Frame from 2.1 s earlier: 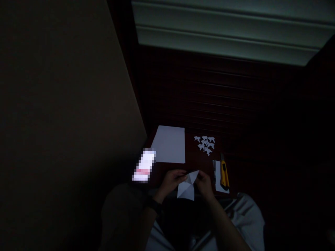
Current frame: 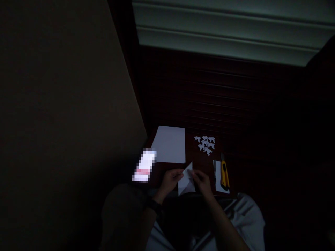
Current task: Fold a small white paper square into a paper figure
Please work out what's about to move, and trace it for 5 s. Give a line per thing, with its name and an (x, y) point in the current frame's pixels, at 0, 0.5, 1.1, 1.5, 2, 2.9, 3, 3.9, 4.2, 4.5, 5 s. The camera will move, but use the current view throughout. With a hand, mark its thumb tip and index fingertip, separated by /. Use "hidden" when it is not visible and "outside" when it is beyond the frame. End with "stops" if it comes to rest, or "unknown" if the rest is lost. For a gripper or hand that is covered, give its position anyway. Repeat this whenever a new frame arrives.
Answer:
small creased white paper square: (186, 180) (186, 181) (186, 182) (185, 183) (184, 178) (182, 187) (182, 188) (183, 185) (183, 184) (183, 183) (185, 186)
right hand: (193, 174)/(190, 173) (194, 173)/(189, 174) (192, 177)/(188, 176) (189, 176)/(188, 175) (197, 172)/(195, 171) (191, 177)/(190, 177) (191, 177)/(190, 178) (189, 178)/(190, 176) (190, 177)/(189, 178) (187, 177)/(188, 179) (189, 176)/(187, 176)

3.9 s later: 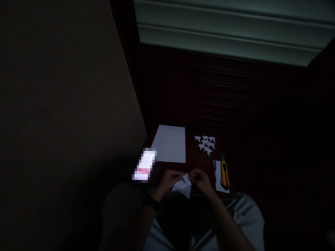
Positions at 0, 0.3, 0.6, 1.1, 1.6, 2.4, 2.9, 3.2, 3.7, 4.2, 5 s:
small creased white paper square: (183, 185) (183, 183) (183, 183) (185, 185) (184, 185) (185, 189) (185, 191) (184, 192) (184, 189) (184, 184) (187, 175)
left hand: (182, 178)/(185, 174) (183, 178)/(185, 175) (183, 179)/(186, 174) (186, 178)/(185, 172) (186, 178)/(185, 174) (187, 182)/(186, 177) (187, 185)/(184, 176) (188, 186)/(184, 176) (187, 180)/(184, 176) (185, 175)/(184, 175) (185, 176)/(183, 168)
right hand: (189, 178)/(190, 176) (190, 176)/(189, 177) (188, 176)/(188, 179) (189, 175)/(188, 175) (189, 177)/(187, 177) (190, 178)/(189, 180) (187, 177)/(186, 178) (188, 177)/(186, 178) (187, 174)/(187, 177) (188, 175)/(188, 178) (194, 170)/(196, 164)

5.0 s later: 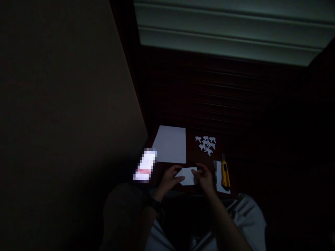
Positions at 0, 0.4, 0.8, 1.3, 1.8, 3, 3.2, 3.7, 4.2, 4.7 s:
small creased white paper square: (187, 176) (184, 170) (184, 171) (182, 175) (183, 177) (186, 172) (187, 172) (185, 171) stops
left hand: (185, 177)/(183, 169) (181, 170)/(182, 167) (182, 171)/(182, 167) (184, 176)/(184, 167) (184, 176)/(186, 168) (182, 170)/(179, 164) (182, 171)/(184, 169) (180, 171)/(182, 169) (181, 174)/(182, 171) (183, 174)/(184, 171)
right hand: (194, 171)/(196, 165) (192, 175)/(194, 166) (191, 175)/(191, 169) (189, 177)/(193, 162) (187, 180)/(188, 164) (190, 177)/(189, 177) (189, 178)/(189, 178) (190, 178)/(188, 175) (188, 184)/(186, 172) (190, 176)/(186, 177)

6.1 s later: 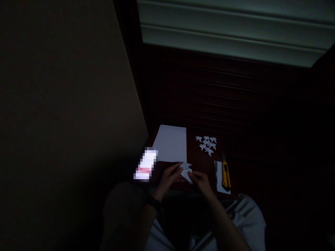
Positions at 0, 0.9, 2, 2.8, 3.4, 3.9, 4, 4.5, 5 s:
left hand: (181, 170)/(182, 162) (185, 177)/(184, 166) (184, 175)/(184, 168) (182, 170)/(183, 165) (185, 174)/(187, 172) (185, 174)/(186, 173) (185, 174)/(185, 172) (183, 171)/(186, 171) (186, 175)/(186, 167)
right hand: (191, 173)/(187, 175) (194, 171)/(192, 166) (189, 181)/(187, 178) (190, 179)/(188, 175) (190, 180)/(187, 176) (190, 178)/(187, 175) (190, 179)/(188, 175) (193, 171)/(194, 167) (191, 174)/(194, 167)

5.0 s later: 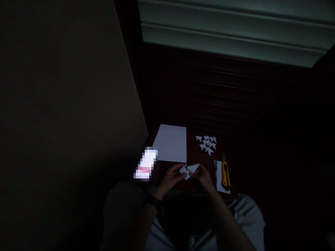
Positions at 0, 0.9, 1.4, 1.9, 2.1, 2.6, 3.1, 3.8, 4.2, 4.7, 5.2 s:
left hand: (186, 175)/(186, 167) (185, 176)/(185, 174) (184, 176)/(184, 175) (184, 176)/(186, 172) (184, 175)/(185, 176) (183, 172)/(185, 176) (184, 175)/(185, 173) (184, 175)/(183, 161) (186, 177)/(183, 163) (185, 175)/(185, 170) (186, 174)/(186, 172)
right hand: (191, 173)/(194, 166) (191, 176)/(193, 166) (190, 175)/(189, 174) (190, 175)/(189, 175) (190, 175)/(189, 174) (190, 175)/(189, 176) (190, 175)/(189, 177) (189, 175)/(189, 180) (187, 179)/(190, 180) (186, 179)/(189, 178) (188, 177)/(186, 177)

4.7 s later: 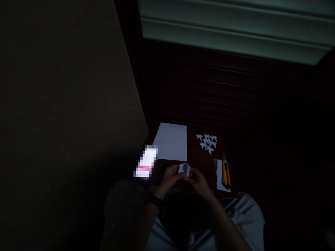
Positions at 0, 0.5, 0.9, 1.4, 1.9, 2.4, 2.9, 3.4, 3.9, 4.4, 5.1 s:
left hand: (186, 174)/(185, 168) (186, 172)/(186, 170) (185, 173)/(185, 172) (185, 174)/(185, 173) (186, 175)/(185, 174) (187, 177)/(188, 170) (188, 177)/(187, 171) (189, 179)/(186, 165) (189, 184)/(188, 167) stops
right hand: (186, 178)/(189, 176) (188, 176)/(187, 175) (187, 177)/(188, 178) (190, 178)/(189, 180) (187, 180)/(188, 182) (188, 178)/(189, 179) (189, 177)/(190, 179) (190, 173)/(193, 178) (190, 179)/(191, 169) stops

